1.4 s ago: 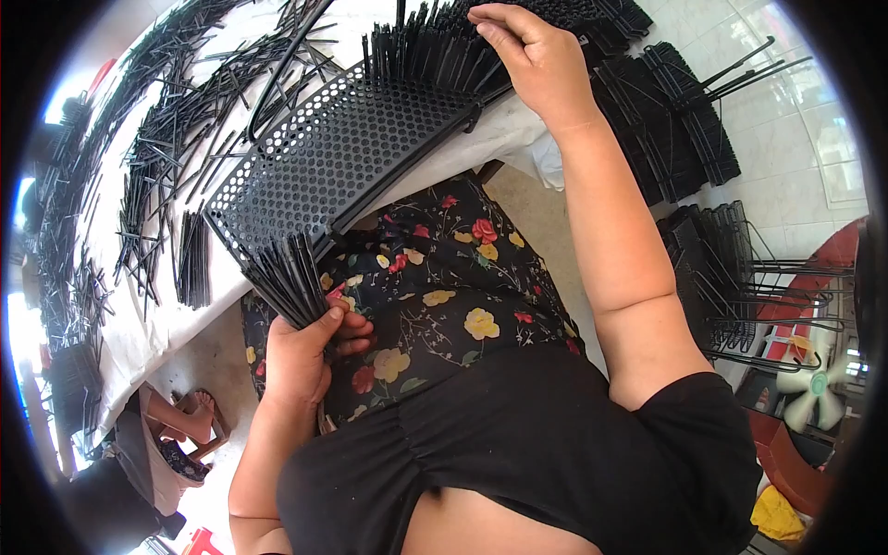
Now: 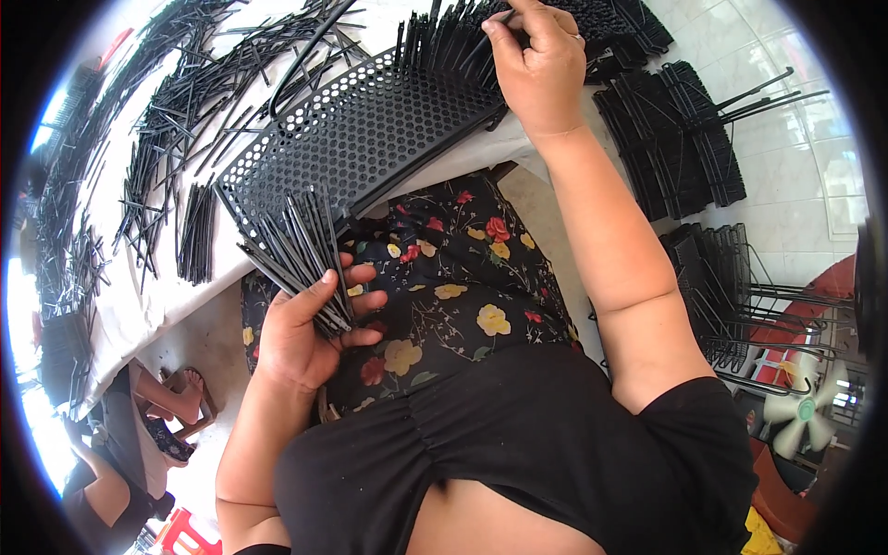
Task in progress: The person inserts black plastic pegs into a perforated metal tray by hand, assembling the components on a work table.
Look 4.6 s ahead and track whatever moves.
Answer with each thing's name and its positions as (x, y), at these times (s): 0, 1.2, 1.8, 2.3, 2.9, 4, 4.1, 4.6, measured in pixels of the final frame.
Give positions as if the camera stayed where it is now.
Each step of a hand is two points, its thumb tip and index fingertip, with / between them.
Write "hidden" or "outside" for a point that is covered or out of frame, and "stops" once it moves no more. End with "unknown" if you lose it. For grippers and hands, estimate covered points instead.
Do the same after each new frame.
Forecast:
bundle of black plastic pegs: (305, 261) (300, 278) (305, 275) (303, 276) (304, 274) (293, 277) (284, 271) (293, 267)
left hand: (323, 272)/(345, 258) (325, 304)/(350, 274) (333, 289)/(355, 271) (347, 301)/(357, 286) (346, 302)/(354, 285) (331, 285)/(343, 272) stops
right hand: (495, 20)/outside (315, 263)/(312, 259) (319, 265)/(321, 263) (317, 246)/(302, 220) (327, 232)/(318, 222) (473, 37)/(469, 24) (472, 38)/(471, 25) (463, 40)/(457, 27)

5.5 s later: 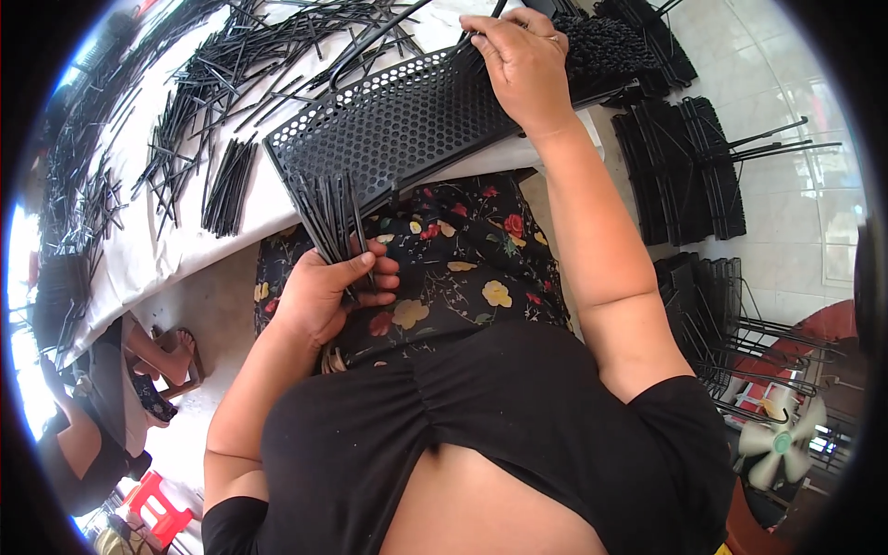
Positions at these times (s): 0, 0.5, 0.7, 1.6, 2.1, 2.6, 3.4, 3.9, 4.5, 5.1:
bundle of black plastic pegs: (334, 226) (333, 228) (331, 227) (329, 224) (335, 221) (336, 222) (338, 224) (336, 221) (336, 220) (354, 226)
left hand: (368, 253)/(379, 248) (360, 246)/(377, 245) (358, 244)/(373, 241) (357, 242)/(373, 237) (370, 243)/(381, 237) (378, 248)/(386, 239) (364, 244)/(381, 239) (362, 238)/(381, 234) (363, 238)/(375, 235) (390, 251)/(405, 248)
right hand: (474, 31)/(463, 21) (482, 20)/(479, 8) (479, 33)/outside (477, 34)/(475, 9) (398, 141)/(400, 108) (390, 176)/(385, 155) (551, 75)/(560, 66) (547, 39)/(557, 26) (522, 40)/(527, 17) (376, 225)/(371, 217)

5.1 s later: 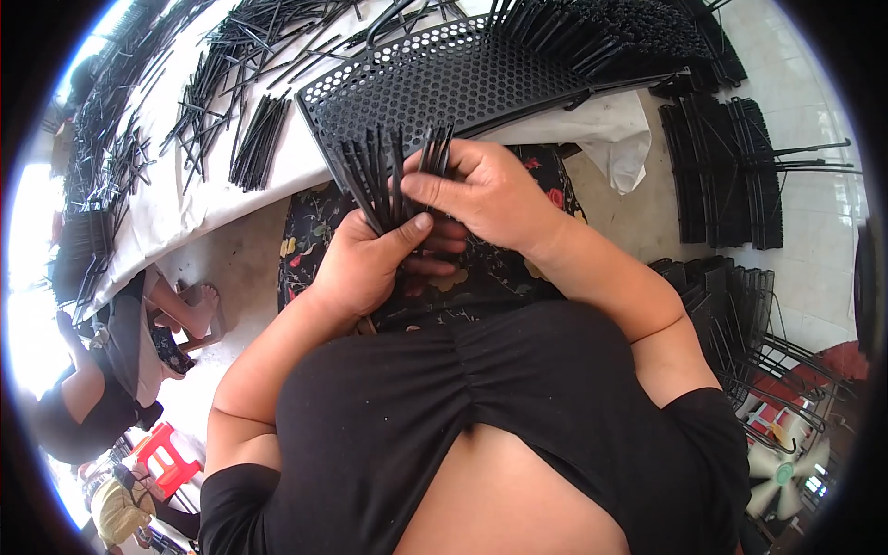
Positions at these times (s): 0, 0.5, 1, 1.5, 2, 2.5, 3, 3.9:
bundle of black plastic pegs: (386, 183) (387, 202) (385, 200) (382, 202) (396, 204) (373, 206) (357, 199) (367, 196)
left hand: (422, 212)/(438, 211) (403, 220)/(419, 209) (388, 217)/(418, 213) (394, 222)/(416, 216) (408, 230)/(421, 228) (399, 234)/(409, 222) (388, 229)/(401, 227) (394, 226)/(405, 225)
right hand: (408, 182)/(404, 175) (396, 180)/(392, 186) (396, 180)/(393, 181) (390, 177)/(386, 176) (407, 176)/(401, 138) (428, 169)/(416, 148) (640, 59)/(632, 44) (634, 48)/(629, 39)

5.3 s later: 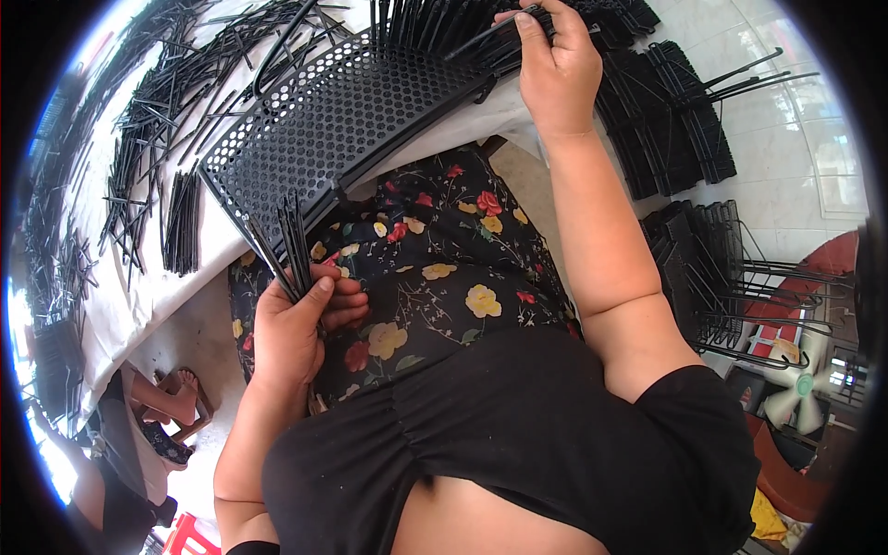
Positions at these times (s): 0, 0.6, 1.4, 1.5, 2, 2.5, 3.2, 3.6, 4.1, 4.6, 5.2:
bundle of black plastic pegs: (289, 254) (292, 255) (294, 250) (294, 250) (292, 246) (301, 247) (304, 232) (304, 231) (299, 224) (330, 251) (334, 257)
left hand: (324, 277)/(334, 271) (328, 277)/(335, 271) (332, 277)/(338, 272) (331, 276)/(338, 270) (331, 275)/(338, 269) (309, 244)/(336, 243) (320, 252)/(335, 248) (318, 249)/(332, 247) (318, 248)/(338, 246) (339, 274)/(362, 267) (342, 275)/(368, 275)
right hand: (527, 10)/(527, 3) (519, 17)/(523, 7) (494, 3)/outside (502, 10)/(514, 1) (526, 33)/(536, 21) outside outside outside (299, 198)/(299, 178) (320, 242)/(297, 206) (316, 241)/(299, 236)

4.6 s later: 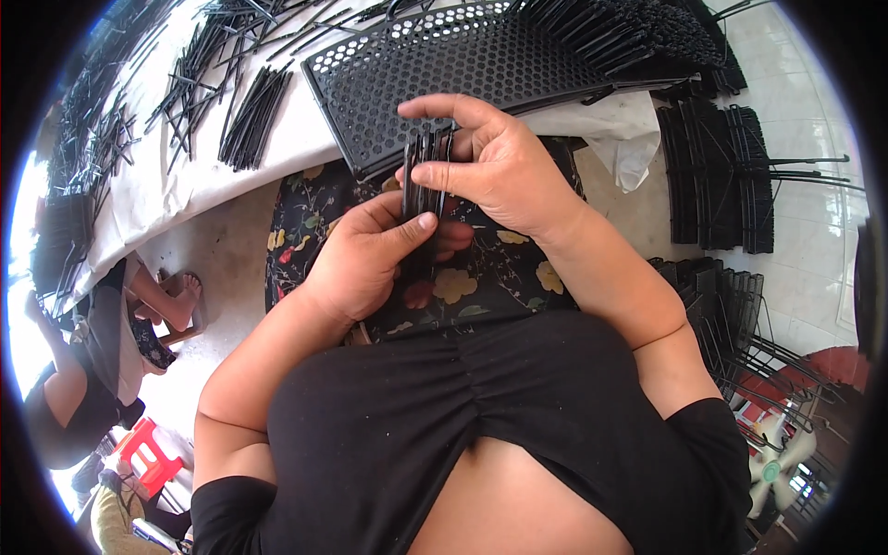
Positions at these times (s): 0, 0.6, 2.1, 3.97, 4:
bundle of black plastic pegs: (425, 187) (425, 195) (583, 29) hidden hidden
left hand: (426, 212)/(446, 214) (426, 215)/(448, 223) (376, 192)/(383, 145) (368, 191)/(373, 154) (364, 189)/(369, 157)
right hand: (421, 174)/(405, 133) (416, 173)/(396, 163) (612, 25)/(612, 14) (592, 3)/outside (596, 6)/outside

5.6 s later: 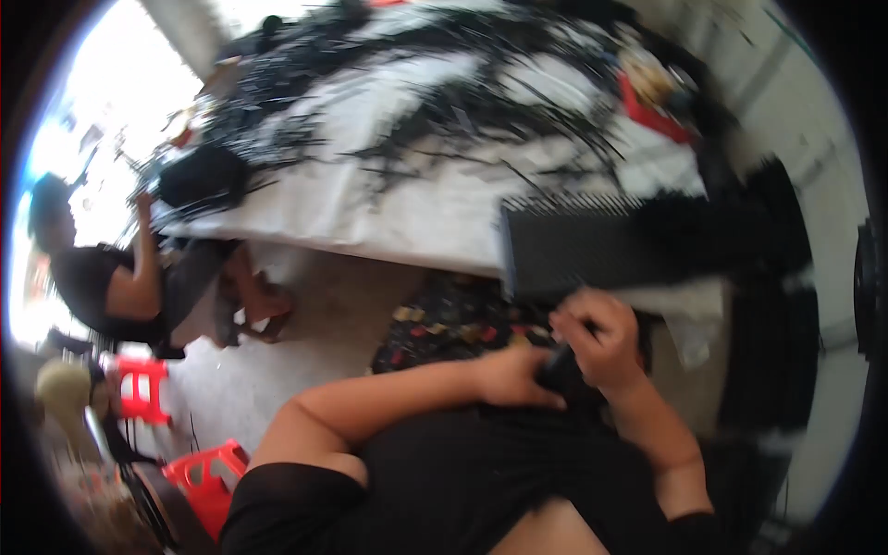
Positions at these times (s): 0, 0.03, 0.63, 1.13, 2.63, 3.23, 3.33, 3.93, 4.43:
bundle of black plastic pegs: (561, 361) (558, 360) (536, 305) (533, 310) (523, 311) (528, 309) (530, 309) (527, 307) (501, 296)
left hand: (560, 403)/(562, 374) (557, 405)/(557, 380) (551, 332)/(560, 326) (537, 336)/(558, 328) (529, 327)/(547, 321) (536, 343)/(545, 338) (538, 344)/(545, 338) (540, 344)/(547, 335) (532, 336)/(538, 335)
right hand: (556, 319)/(564, 327) (559, 313)/(568, 324) (558, 300)/(552, 301) (556, 305)/(547, 303) (543, 309)/(540, 302) (552, 303)/(555, 287) (562, 298)/(567, 274) (571, 305)/(564, 276) (627, 276)/(622, 267)

